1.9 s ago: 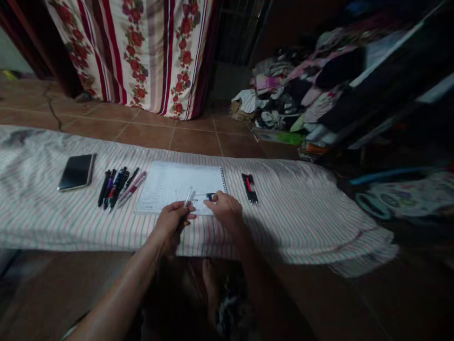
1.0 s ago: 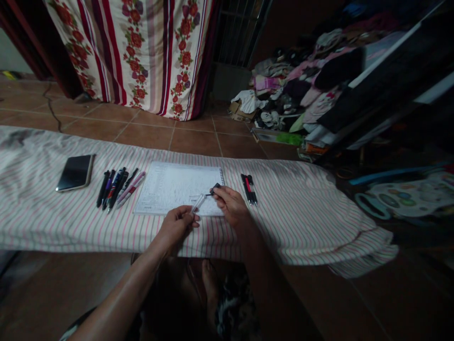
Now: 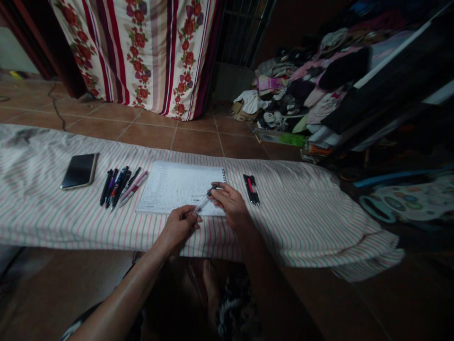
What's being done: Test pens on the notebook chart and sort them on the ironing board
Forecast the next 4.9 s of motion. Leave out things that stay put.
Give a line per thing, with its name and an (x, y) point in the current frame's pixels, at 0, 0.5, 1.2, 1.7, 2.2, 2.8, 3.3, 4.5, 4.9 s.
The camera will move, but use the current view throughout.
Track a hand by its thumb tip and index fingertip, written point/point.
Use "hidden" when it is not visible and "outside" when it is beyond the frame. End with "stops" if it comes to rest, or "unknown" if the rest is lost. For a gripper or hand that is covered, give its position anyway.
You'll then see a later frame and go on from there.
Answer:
clear pen barrel: (200, 207) (200, 207) (194, 207) (193, 212) (190, 215) (188, 208) (194, 209) stops
black pen grip section: (211, 190) (211, 191) (204, 199) (203, 206) (200, 211) (201, 203) (205, 206) (205, 196) (205, 197)
left hand: (203, 214)/(201, 212) (202, 214)/(202, 214) (196, 213)/(198, 207) (192, 217)/(196, 220) (186, 219)/(191, 223) (186, 213)/(188, 210) (190, 215)/(192, 209) (200, 212)/(202, 220) (203, 213)/(201, 214)
right hand: (211, 190)/(213, 185) (210, 192)/(211, 187) (203, 202)/(205, 197) (203, 209)/(202, 209) (197, 213)/(198, 215) (198, 206)/(195, 207) (201, 203)/(203, 212) (205, 197)/(201, 194) (197, 198)/(203, 204)

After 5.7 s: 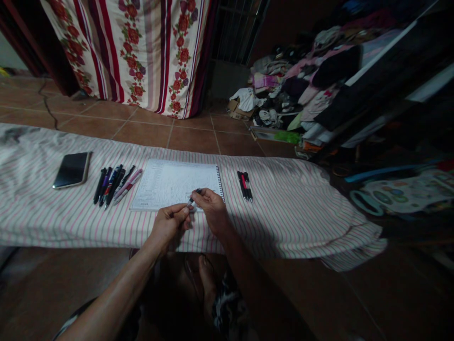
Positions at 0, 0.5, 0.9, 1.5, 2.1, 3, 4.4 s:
clear pen barrel: (190, 204) (193, 203) (191, 205) (167, 193) (168, 194) (180, 197) (193, 204)
black pen grip section: (196, 194) (200, 192) (198, 192) (170, 179) (172, 182) (186, 186) (201, 194)
thin ink refill: hidden hidden hidden (200, 191) (200, 189) (217, 180) (223, 173)
left hand: (194, 209)/(194, 209) (197, 207)/(198, 208) (195, 206)/(195, 207) (172, 193)/(172, 191) (174, 195)/(173, 195) (186, 199)/(185, 198) (200, 207)/(202, 208)
right hand: (193, 194)/(194, 195) (195, 194)/(195, 194) (192, 193)/(192, 193) (215, 190)/(211, 188) (210, 190)/(208, 190) (217, 172)/(219, 167) (232, 161)/(226, 160)

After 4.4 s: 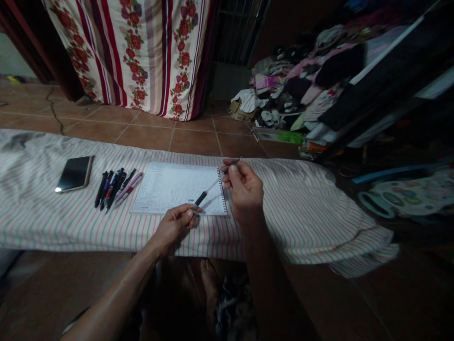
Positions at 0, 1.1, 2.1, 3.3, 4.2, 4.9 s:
clear pen barrel: (193, 208) (181, 199) (166, 196) (185, 203) stops
black pen grip section: (201, 198) (186, 187) (170, 185) (191, 195) stops
thin ink refill: (221, 177) (192, 176) (174, 174) (196, 187) (195, 189) hidden
small pen spring: (191, 201) hidden hidden (201, 180) (195, 185) (196, 187)
left hand: (200, 211)/(202, 212) (187, 201)/(192, 199) (169, 198)/(173, 197) (192, 203)/(192, 196) stops
right hand: (231, 165)/(226, 163) (200, 181)/(197, 176) (190, 197)/(188, 198) (206, 179)/(205, 175) (199, 182)/(199, 179) (200, 181)/(200, 178)

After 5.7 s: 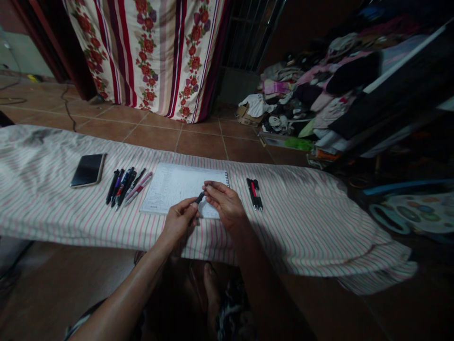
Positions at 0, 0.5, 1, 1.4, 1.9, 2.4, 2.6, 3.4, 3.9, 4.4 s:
right hand: (207, 187)/(206, 183) (202, 189)/(202, 186) (202, 189)/(201, 184) (201, 189)/(201, 187) (201, 190)/(201, 189) (200, 191)/(200, 189) (200, 191)/(199, 189) (204, 189)/(203, 186) (206, 187)/(204, 185) (209, 185)/(206, 183)

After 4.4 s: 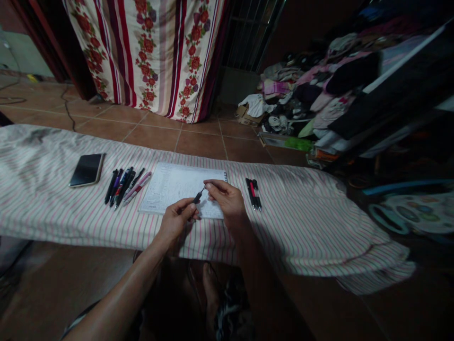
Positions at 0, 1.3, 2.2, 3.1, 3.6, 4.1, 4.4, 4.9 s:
black pen grip section: (198, 197) (190, 192) (189, 192) (195, 194) stops
thin ink refill: (203, 189) (194, 183) (193, 183) (199, 187) (204, 191) hidden hidden hidden
left hand: (199, 206)/(199, 201) (193, 200)/(194, 196) (192, 199)/(194, 196) (196, 202)/(197, 199) stops
right hand: (207, 185)/(204, 183) (199, 192)/(200, 190) (194, 196)/(195, 194) (208, 187)/(209, 184) (209, 187)/(210, 185) (206, 188)/(206, 186) (202, 191)/(202, 189) (201, 191)/(199, 187)

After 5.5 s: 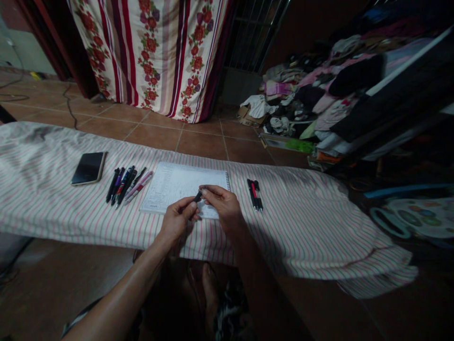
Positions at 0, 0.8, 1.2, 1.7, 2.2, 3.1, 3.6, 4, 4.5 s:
thin ink refill: hidden (195, 183) (197, 185) (202, 188) (205, 191) hidden hidden hidden hidden
small pen spring: hidden (194, 186) (196, 187) (200, 190) (204, 192) hidden hidden hidden hidden
silver pen tip cone: hidden (212, 200) (212, 198) (213, 188) (209, 189) (205, 192) stops
right hand: (203, 190)/(201, 187) (225, 189)/(225, 187) (212, 200)/(210, 195) (213, 188)/(213, 186) (210, 185)/(211, 185) (206, 190)/(205, 189) (205, 191)/(205, 190) (206, 192)/(206, 188) (205, 192)/(205, 192)

